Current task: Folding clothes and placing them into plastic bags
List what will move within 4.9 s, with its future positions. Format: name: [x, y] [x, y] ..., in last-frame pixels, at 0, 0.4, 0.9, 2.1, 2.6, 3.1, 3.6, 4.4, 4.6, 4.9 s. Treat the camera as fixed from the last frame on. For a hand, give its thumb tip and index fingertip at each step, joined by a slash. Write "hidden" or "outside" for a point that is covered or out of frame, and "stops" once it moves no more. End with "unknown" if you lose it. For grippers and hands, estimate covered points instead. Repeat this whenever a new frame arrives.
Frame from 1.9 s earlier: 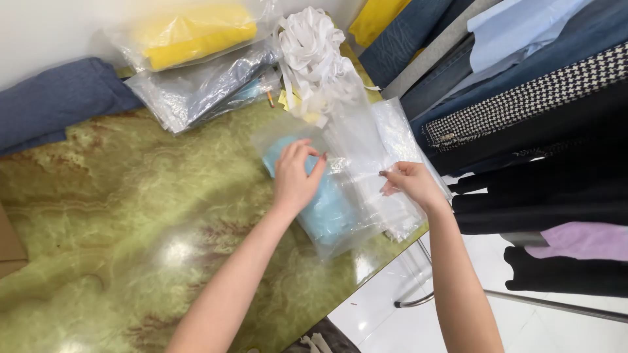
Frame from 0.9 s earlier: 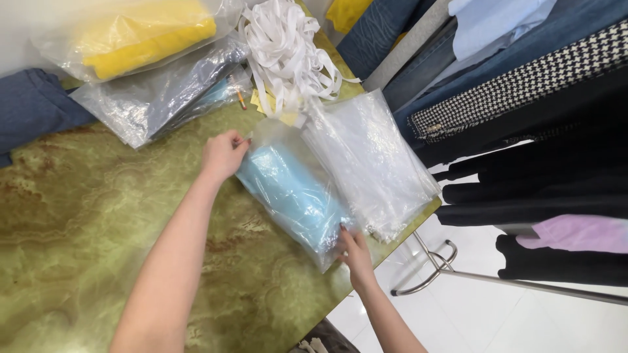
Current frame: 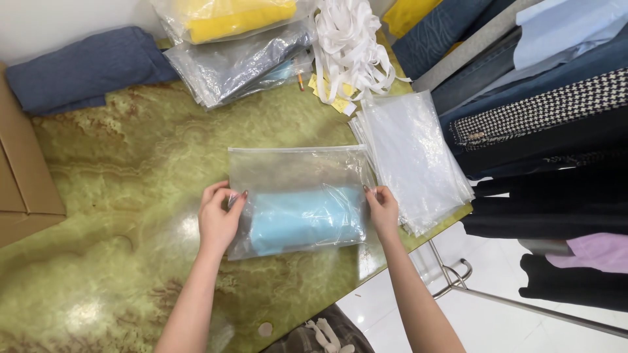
light blue garment in clear zip bag: [300, 211] [300, 208] [297, 196] [285, 175] [287, 173] [281, 171] [278, 172] [280, 174] [280, 175] [283, 179]
left hand: [246, 197]/[238, 198] [243, 185]/[241, 190] [235, 171]/[232, 174] [224, 184]/[226, 192] [252, 175]/[231, 150] [279, 175]/[270, 150] [277, 177]/[269, 152] [280, 186]/[270, 157] [277, 186]/[268, 156] [263, 221]/[261, 178]
right hand: [367, 193]/[368, 194] [363, 183]/[364, 189] [360, 173]/[363, 163] [357, 164]/[355, 166] [350, 165]/[350, 173] [291, 160]/[298, 138] [286, 166]/[294, 144] [289, 175]/[300, 147] [296, 171]/[303, 147] [326, 205]/[318, 166]

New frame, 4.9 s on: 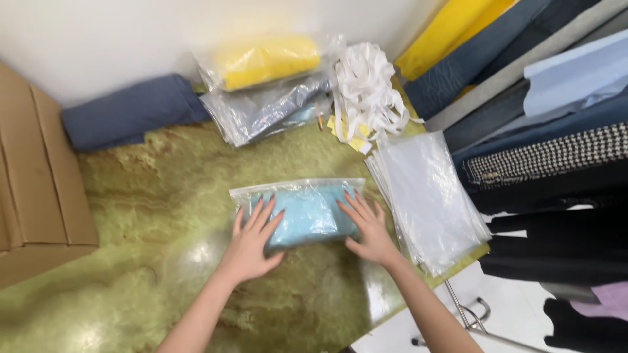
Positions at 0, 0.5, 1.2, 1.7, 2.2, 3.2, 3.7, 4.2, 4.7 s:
light blue garment in clear zip bag: [304, 214] [303, 212] [302, 220] [301, 212] [293, 139] [292, 140] [293, 146] stops
left hand: [284, 254]/[284, 213] [251, 248]/[257, 218] [237, 219]/[232, 219] [241, 218]/[242, 223] [252, 165]/[237, 154] [279, 171]/[260, 148] [302, 249]/[285, 225] [306, 253]/[290, 230] [317, 261]/[302, 244]
right hand: [345, 240]/[338, 202] [358, 230]/[352, 207] [360, 192]/[365, 184] [356, 189]/[358, 192] [342, 117]/[359, 103] [315, 144]/[324, 125] [328, 231]/[338, 209] [396, 229]/[406, 213] [412, 237]/[416, 226]

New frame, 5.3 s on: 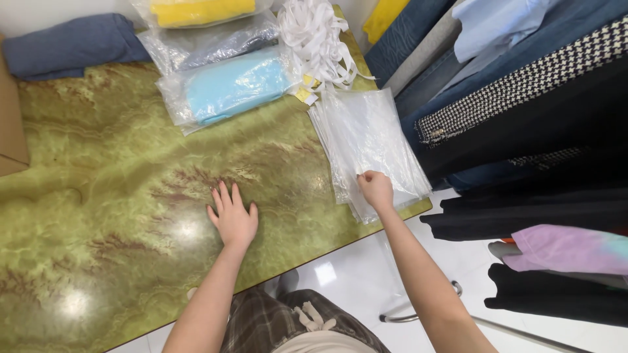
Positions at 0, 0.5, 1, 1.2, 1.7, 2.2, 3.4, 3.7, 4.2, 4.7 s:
clear plastic zip bag: [371, 149] [437, 94] [354, 113] [309, 153] [270, 165] [265, 162] [252, 160] [243, 158] [228, 151] [231, 140]
left hand: [253, 206]/[234, 186] [256, 202]/[236, 185] [258, 193]/[241, 183] [252, 185]/[253, 187] [243, 188]/[252, 193] [234, 192]/[237, 198] [217, 196]/[214, 171] [185, 168]/[190, 162] [90, 76]/[59, 39] [92, 73]/[60, 37]
right hand: [360, 180]/[359, 180] [501, 99]/[497, 107] [347, 145]/[349, 145] [291, 176]/[294, 178] [268, 199]/[270, 202] [251, 197]/[255, 199] [239, 144]/[242, 155] [230, 147]/[235, 156] [221, 150]/[226, 162] [227, 155]/[233, 166]

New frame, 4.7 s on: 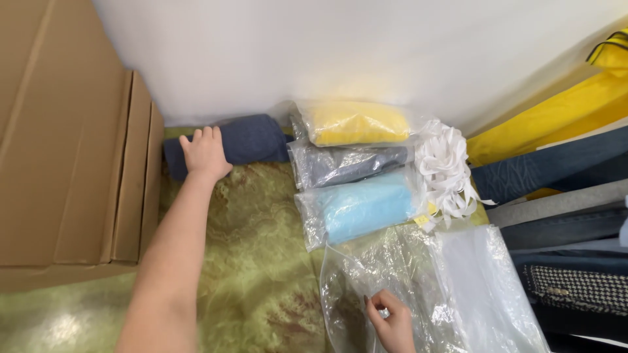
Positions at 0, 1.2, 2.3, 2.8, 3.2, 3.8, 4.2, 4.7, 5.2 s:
clear plastic zip bag: [383, 289] [401, 316] [406, 319] [415, 325] [408, 319] [407, 312] [423, 319] [424, 318] [427, 327]
folded navy garment: [228, 145] [269, 352] outside [350, 330] [367, 338] [391, 334] [421, 323] [430, 316] [431, 331]
left hand: [231, 166]/[215, 130] [296, 341]/[262, 297] outside/[324, 307] [355, 302]/[361, 271] [341, 348]/[323, 294] outside/[335, 313] [399, 337]/[381, 308] [406, 326]/[407, 306] [356, 305]/[335, 294]
right hand: [367, 300]/[374, 315] [357, 317]/[361, 323] [369, 317]/[373, 328] [368, 342]/outside [364, 346]/[376, 347] outside outside outside outside

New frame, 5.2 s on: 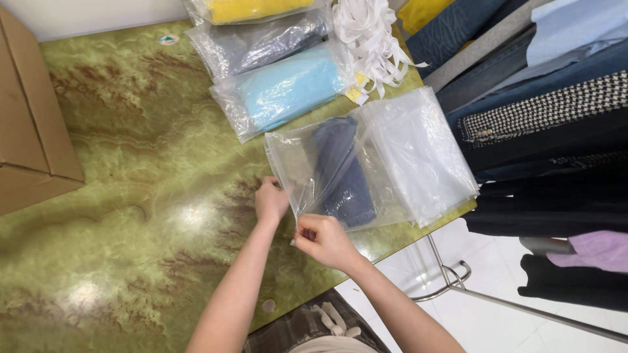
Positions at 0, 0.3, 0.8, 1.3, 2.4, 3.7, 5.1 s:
clear plastic zip bag: [339, 172] [321, 186] [301, 196] [300, 197] [293, 187] [296, 172] [303, 188]
folded navy garment: [342, 174] [342, 174] [342, 174] [284, 198] [351, 180] [355, 182] [373, 174]
left hand: [296, 184]/[279, 182] [261, 206]/[260, 204] [246, 230]/[237, 214] [241, 220]/[228, 214] [366, 185]/[353, 133] [340, 169]/[330, 175] [342, 213]/[350, 198]
right hand: [293, 237]/[304, 241] [275, 266]/[282, 267] [234, 263]/[259, 268] [228, 222]/[240, 217] [244, 216]/[256, 225] [245, 207]/[264, 213] [236, 222]/[249, 226]

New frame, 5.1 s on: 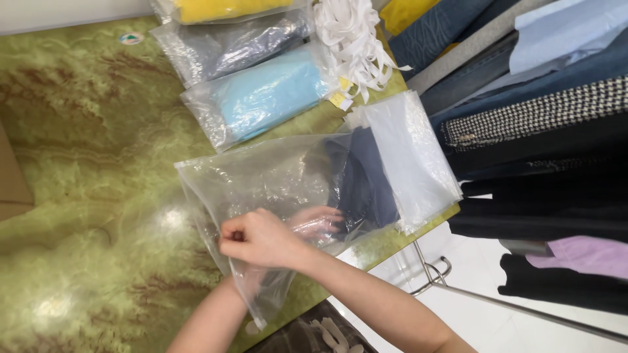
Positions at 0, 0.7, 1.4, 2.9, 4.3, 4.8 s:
clear plastic zip bag: [289, 206] [288, 214] [287, 214] [288, 232] [291, 218] [295, 218]
folded navy garment: [360, 181] [348, 186] stops
left hand: [329, 226]/[337, 208] [193, 185]/[181, 190] [218, 280]/[215, 283] [245, 314]/[245, 330] [217, 231]/[219, 234] [193, 193]/[195, 201]
right hand: [217, 247]/[231, 250] [207, 263]/[206, 256] [239, 261]/[233, 250] [246, 314]/[244, 328] [255, 326]/[259, 341] [260, 328]/[266, 346]

